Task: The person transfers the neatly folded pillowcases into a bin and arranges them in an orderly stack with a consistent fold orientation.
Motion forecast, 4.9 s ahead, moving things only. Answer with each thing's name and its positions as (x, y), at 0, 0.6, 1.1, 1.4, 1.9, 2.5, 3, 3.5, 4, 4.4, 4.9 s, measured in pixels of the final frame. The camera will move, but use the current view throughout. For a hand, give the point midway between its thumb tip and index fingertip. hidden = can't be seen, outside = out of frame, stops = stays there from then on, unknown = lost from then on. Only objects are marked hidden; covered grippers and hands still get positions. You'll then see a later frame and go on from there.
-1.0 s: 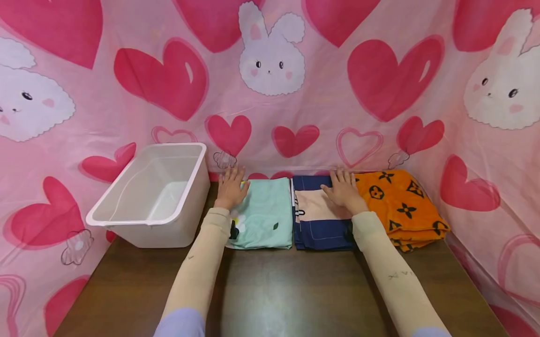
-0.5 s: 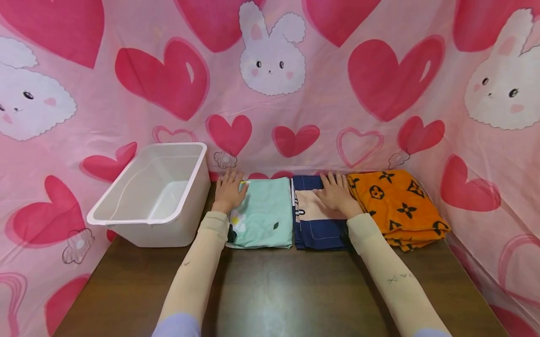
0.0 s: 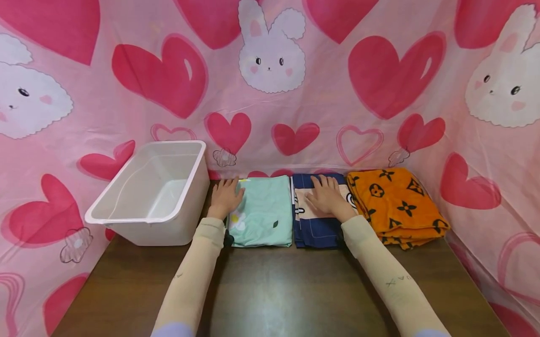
left hand: (239, 183) (233, 196) (233, 201) (231, 203) (233, 213) (233, 210) (232, 206) (233, 211) (232, 204) (232, 200) (231, 197)
right hand: (310, 186) (299, 192) (290, 201) (287, 204) (287, 208) (285, 207) (285, 206) (286, 209) (285, 204) (286, 199) (286, 197)

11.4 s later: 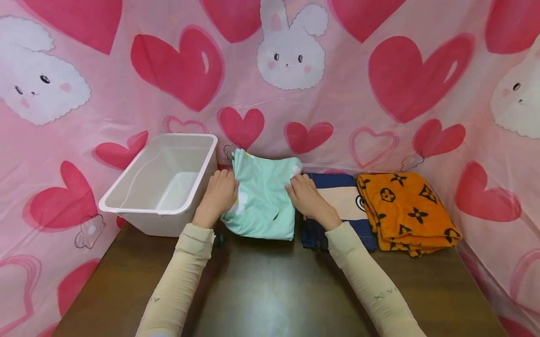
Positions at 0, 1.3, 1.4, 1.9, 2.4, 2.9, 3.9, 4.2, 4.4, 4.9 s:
mint green floral pillowcase: (261, 197) (257, 194) (256, 193) (250, 191) (246, 188) (242, 187) (235, 183) (235, 182) stops
left hand: (233, 183) (226, 179) (226, 178) (219, 178) (214, 176) (208, 177) (200, 169) (200, 169) (200, 168) (195, 167)
right hand: (289, 191) (286, 188) (286, 188) (280, 185) (278, 182) (275, 181) (269, 177) stops

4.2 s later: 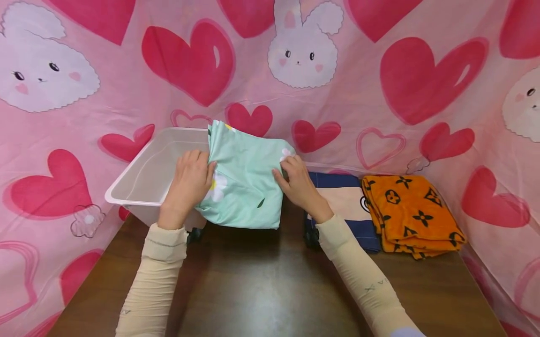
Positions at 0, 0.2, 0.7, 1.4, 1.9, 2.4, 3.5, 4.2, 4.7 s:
mint green floral pillowcase: (243, 179) (243, 179) (240, 176) (240, 173) (237, 170) (232, 167) (226, 162) (222, 156) (217, 149)
left hand: (208, 165) (209, 164) (204, 162) (201, 158) (197, 155) (189, 152) (182, 142) (176, 133) (171, 124)
right hand: (279, 174) (279, 175) (277, 173) (277, 169) (274, 167) (269, 163) (264, 154) (263, 144) (258, 139)

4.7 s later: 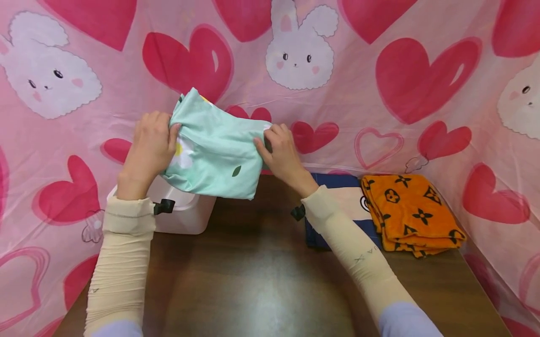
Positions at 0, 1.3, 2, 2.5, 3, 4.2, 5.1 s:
mint green floral pillowcase: (216, 151) (191, 133) (178, 127) (169, 124) (157, 124) (147, 148) (158, 175)
left hand: (171, 127) (141, 109) (123, 104) (110, 97) (96, 95) (95, 112) (118, 151)
right hand: (257, 141) (234, 119) (224, 113) (211, 107) (198, 106) (173, 120) (177, 153)

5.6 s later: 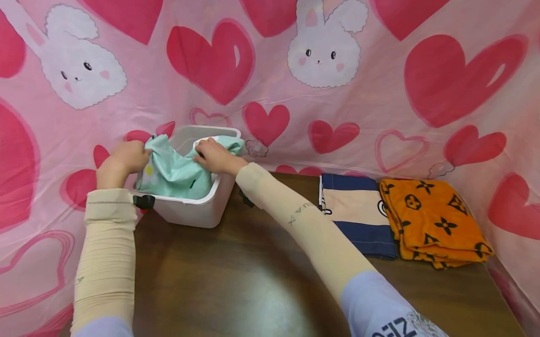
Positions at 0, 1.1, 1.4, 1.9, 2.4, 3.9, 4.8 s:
mint green floral pillowcase: (179, 171) (179, 173) (177, 171) (181, 178) (183, 173) (200, 182) (200, 182)
left hand: (143, 156) (147, 168) (141, 168) (149, 166) (151, 155) (208, 154) (267, 180)
right hand: (195, 160) (183, 167) (176, 164) (207, 168) (215, 159) (246, 155) (291, 174)

